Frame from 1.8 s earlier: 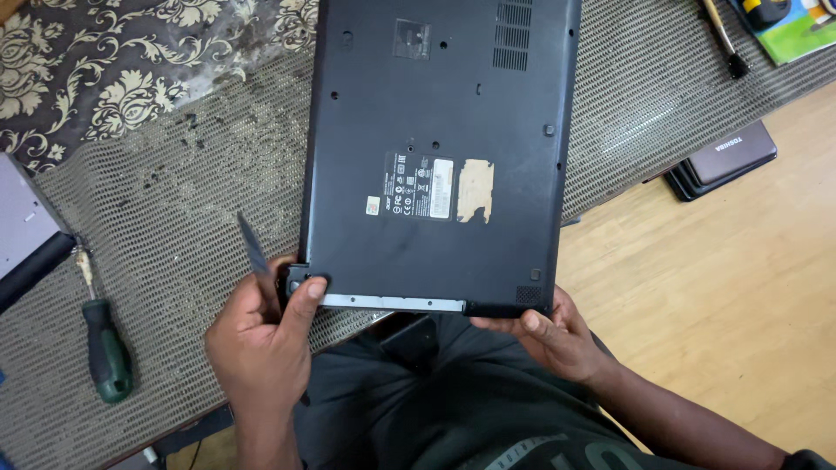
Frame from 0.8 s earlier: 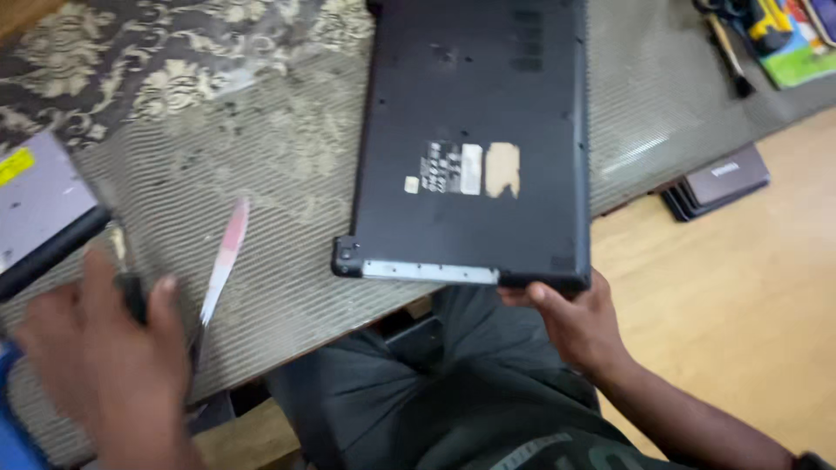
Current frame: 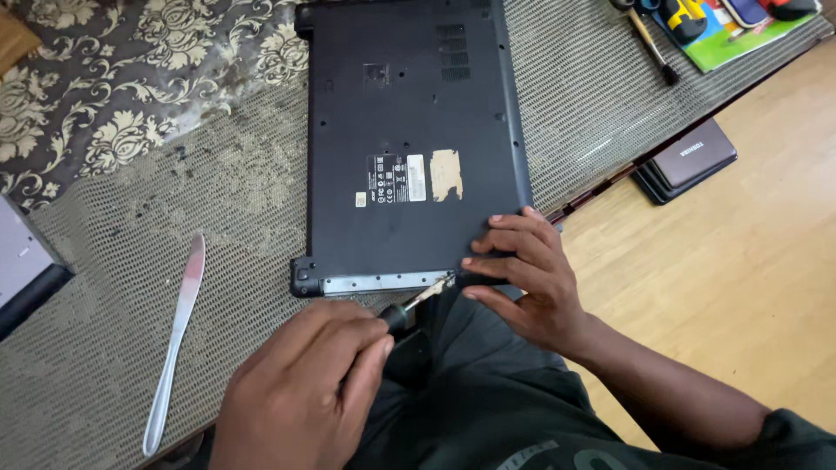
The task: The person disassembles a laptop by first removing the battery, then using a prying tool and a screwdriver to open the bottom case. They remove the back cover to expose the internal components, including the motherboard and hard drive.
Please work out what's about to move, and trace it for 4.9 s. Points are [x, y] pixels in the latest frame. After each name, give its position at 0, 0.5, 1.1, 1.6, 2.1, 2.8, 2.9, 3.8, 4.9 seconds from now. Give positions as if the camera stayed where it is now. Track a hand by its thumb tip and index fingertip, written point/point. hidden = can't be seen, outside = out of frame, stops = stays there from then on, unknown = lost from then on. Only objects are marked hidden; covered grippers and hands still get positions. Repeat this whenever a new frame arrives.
green-handled screwdriver: [396, 317] [422, 302] hidden hidden hidden hidden hidden hidden [456, 250]
left hand: [383, 344]/[385, 337] [415, 326]/[411, 337] [544, 255]/[545, 266] [533, 233]/[546, 229] [497, 246]/[492, 219] [498, 269]/[556, 152] [503, 262]/[549, 190] [516, 252]/[532, 198] [534, 261]/[529, 189]
right hand: [465, 300]/[468, 272] [467, 294]/[464, 275] [496, 263]/[499, 251] [493, 258]/[495, 247] [509, 256]/[510, 249] [508, 254]/[509, 247] [507, 252]/[508, 246] [471, 252]/[472, 243] [488, 253]/[508, 266]

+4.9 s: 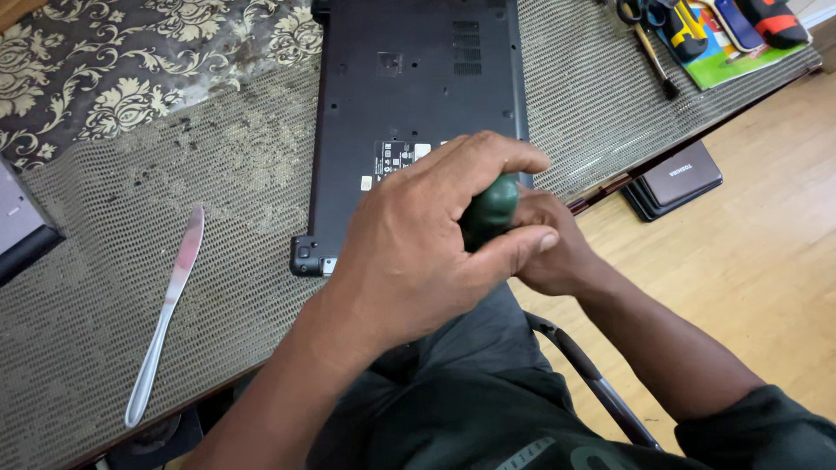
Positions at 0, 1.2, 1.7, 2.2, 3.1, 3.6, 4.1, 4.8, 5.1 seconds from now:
black laptop: [422, 127] [420, 127] [420, 126] [421, 121] [411, 133] [406, 128] [411, 131] [426, 136] [444, 142]
black laptop bottom cover: [422, 124] [420, 125] [420, 123] [421, 119] [412, 127] [407, 125] [413, 126] [428, 127] [441, 121]
green-handled screwdriver: [489, 211] [497, 210] [479, 195] [359, 220] [61, 324] [64, 330] stops
left hand: [547, 242]/[546, 174] [541, 242]/[535, 186] [528, 229]/[519, 171] [416, 233]/[384, 191] [80, 372]/[69, 330] [360, 285]/[340, 242] [360, 289]/[323, 232] [354, 277]/[364, 243] [368, 258]/[362, 214]
right hand: [493, 245]/[512, 258] [496, 249]/[516, 258] [530, 240]/[530, 220] [460, 258]/[471, 251] [184, 136]/[210, 155] [57, 360]/[50, 309] [413, 304]/[412, 266] [489, 269]/[518, 194] [518, 269]/[588, 183]

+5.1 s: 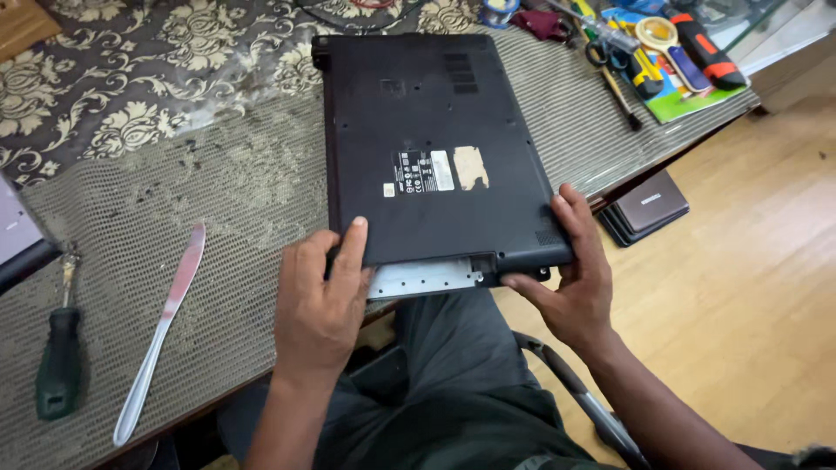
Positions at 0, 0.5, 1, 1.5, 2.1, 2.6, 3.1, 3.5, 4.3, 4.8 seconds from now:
black laptop: [438, 163] [432, 187] [425, 188] [424, 166] [419, 170] [414, 173] [422, 161] [432, 164] [400, 227] [397, 230]
black laptop bottom cover: [434, 146] [476, 76] [177, 88] outside outside outside outside stops
left hand: [366, 269]/[362, 227] [363, 121]/[364, 124] [16, 283]/[37, 287] outside outside outside [342, 337]/[295, 298] [396, 310]/[354, 271] [257, 308]/[233, 281] [253, 301]/[225, 283]
right hand: [504, 282]/[565, 203] [588, 163]/[661, 90] [548, 195]/[554, 158] [525, 198]/[518, 177] [517, 203]/[512, 184] [513, 203]/[510, 185] [556, 248]/[572, 218] [541, 271]/[545, 235] [449, 406]/[420, 375] [455, 389]/[445, 357]

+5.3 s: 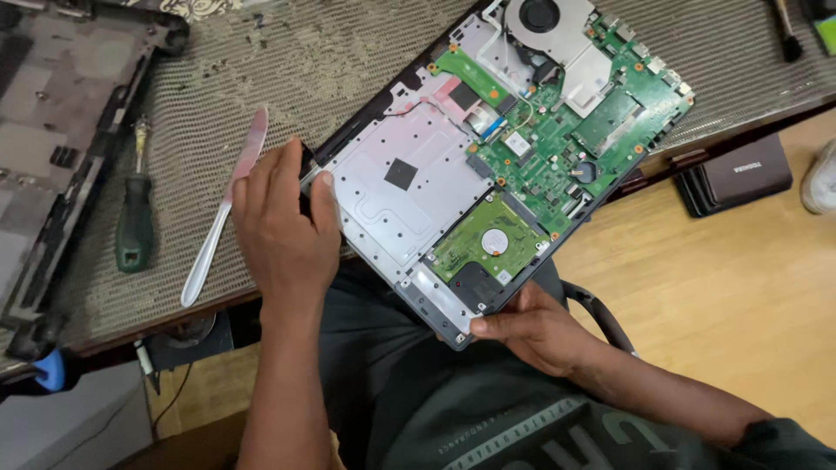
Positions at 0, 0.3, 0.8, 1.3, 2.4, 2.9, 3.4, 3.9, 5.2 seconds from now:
black laptop: [494, 146] [494, 148] [492, 154] [492, 151] [499, 151] [502, 177] [620, 155] [617, 151] [463, 100]
left hand: [323, 181]/[297, 150] [327, 179]/[299, 152] [315, 178]/[302, 151] [313, 178]/[298, 152] [309, 187]/[297, 154] [344, 204]/[322, 172] [507, 306]/[457, 230] [510, 289]/[499, 232] [360, 234]/[319, 190]
right hand: [472, 335]/[461, 315] [476, 326]/[508, 324] [482, 323]/[457, 300] [486, 322]/[456, 277] [486, 328]/[461, 283] [520, 345]/[509, 293] [761, 340]/[709, 273] [690, 266]/[676, 221] outside

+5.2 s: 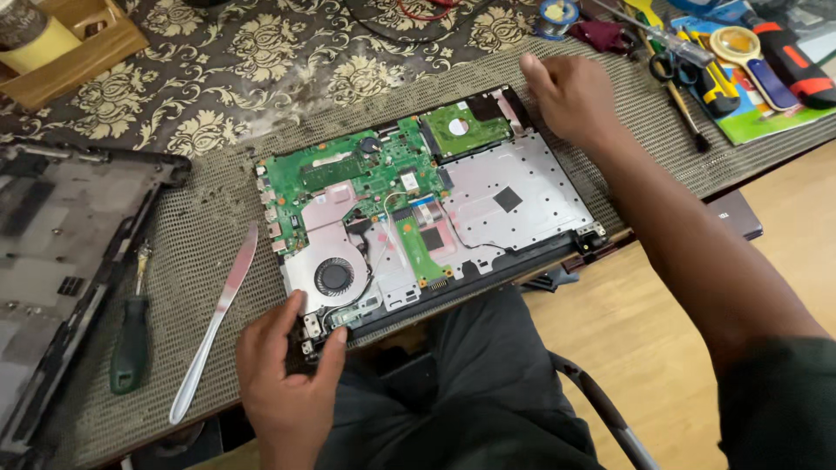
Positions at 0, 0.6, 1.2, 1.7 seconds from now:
black laptop: [425, 209] [422, 201] [422, 205] [408, 203]
left hand: [338, 338]/[298, 303] [337, 307]/[248, 278] [297, 261]/[282, 279] [257, 244]/[240, 231]
right hand: [521, 69]/[552, 107] [503, 64]/[504, 99] [524, 50]/[499, 75] [517, 49]/[489, 74]

